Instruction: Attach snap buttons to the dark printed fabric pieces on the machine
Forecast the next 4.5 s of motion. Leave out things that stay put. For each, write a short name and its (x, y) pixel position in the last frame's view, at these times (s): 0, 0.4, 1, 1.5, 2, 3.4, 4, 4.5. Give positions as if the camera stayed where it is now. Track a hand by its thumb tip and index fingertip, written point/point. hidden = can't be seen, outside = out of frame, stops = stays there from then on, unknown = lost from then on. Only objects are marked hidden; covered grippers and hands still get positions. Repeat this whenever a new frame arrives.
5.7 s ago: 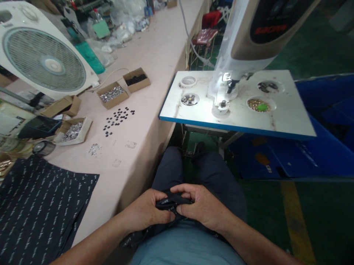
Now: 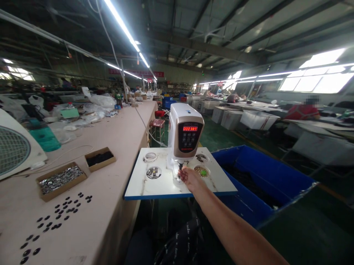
dark printed fabric piece: hidden (162, 261) outside (190, 262) (185, 220) (181, 197) stops
right hand: (183, 165)/(180, 166) (170, 231)/(168, 201) (179, 258)/(178, 251) (194, 248)/(186, 243) (186, 188)/(186, 195) (181, 172)/(182, 175) (181, 171)/(181, 173) (184, 171)/(183, 170)

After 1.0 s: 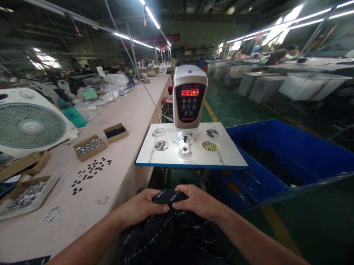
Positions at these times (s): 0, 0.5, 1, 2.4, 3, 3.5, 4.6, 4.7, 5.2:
dark printed fabric piece: (170, 228) (182, 210) (184, 183) (185, 166) (186, 167) (186, 169) (186, 168) (187, 166) (185, 187)
left hand: (169, 209)/(171, 207) (184, 197)/(184, 198) (191, 162)/(189, 166) (187, 146)/(185, 150) (183, 144)/(180, 149) (182, 146)/(180, 150) (182, 144)/(180, 149) (182, 144)/(181, 148) (188, 174)/(184, 175)
right hand: (173, 206)/(174, 202) (187, 201)/(182, 198) (189, 158)/(189, 165) (187, 145)/(188, 148) (188, 144)/(189, 146) (192, 144)/(190, 143) (192, 143)/(190, 142) (193, 142)/(191, 141) (195, 164)/(193, 160)

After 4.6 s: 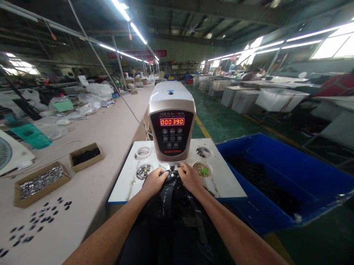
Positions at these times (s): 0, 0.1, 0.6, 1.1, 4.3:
dark printed fabric piece: (174, 205) (174, 204) (171, 252) outside hidden
left hand: (167, 172)/(166, 177) (167, 172)/(166, 177) (174, 227)/(169, 227) outside unknown
right hand: (180, 168)/(177, 167) (180, 168)/(178, 167) (183, 212)/(181, 202) outside outside

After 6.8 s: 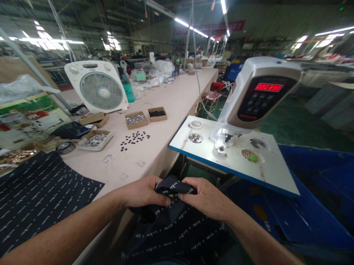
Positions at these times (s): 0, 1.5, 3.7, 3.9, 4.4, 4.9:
dark printed fabric piece: (174, 221) (173, 214) hidden (171, 227) (179, 244) (178, 246)
small metal snap part: hidden hidden (165, 173) (178, 201) (182, 229) (181, 233)
right hand: (182, 195)/(181, 197) (181, 191)/(186, 196) (164, 174)/(167, 173) (178, 204)/(181, 199) (185, 232)/(184, 225) (184, 235)/(179, 224)

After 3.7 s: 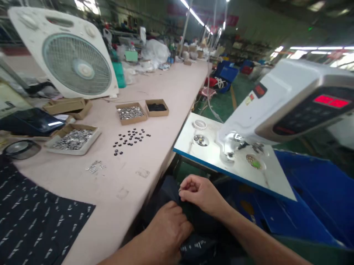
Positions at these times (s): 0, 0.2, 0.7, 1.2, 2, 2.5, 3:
small metal snap part: (180, 191) (200, 229) outside outside hidden hidden hidden
right hand: (179, 193)/(181, 190) (201, 233)/(202, 225) outside/(213, 264) outside/(208, 264) outside outside/(199, 255) outside/(203, 251)

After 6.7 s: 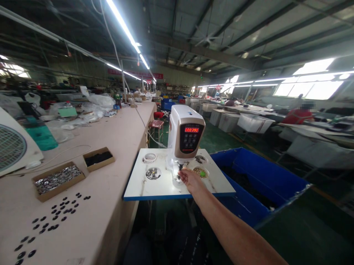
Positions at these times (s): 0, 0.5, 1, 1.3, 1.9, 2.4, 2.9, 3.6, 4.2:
dark printed fabric piece: hidden hidden (177, 245) outside (187, 250) (185, 227) (179, 207) (178, 202) (178, 204)
right hand: (183, 166)/(182, 167) (183, 166)/(182, 169) (187, 184)/(186, 180) outside/(169, 221) (190, 248)/(179, 229) (185, 200)/(187, 205) (183, 179)/(182, 182) (181, 170)/(180, 172) (180, 172)/(180, 170)

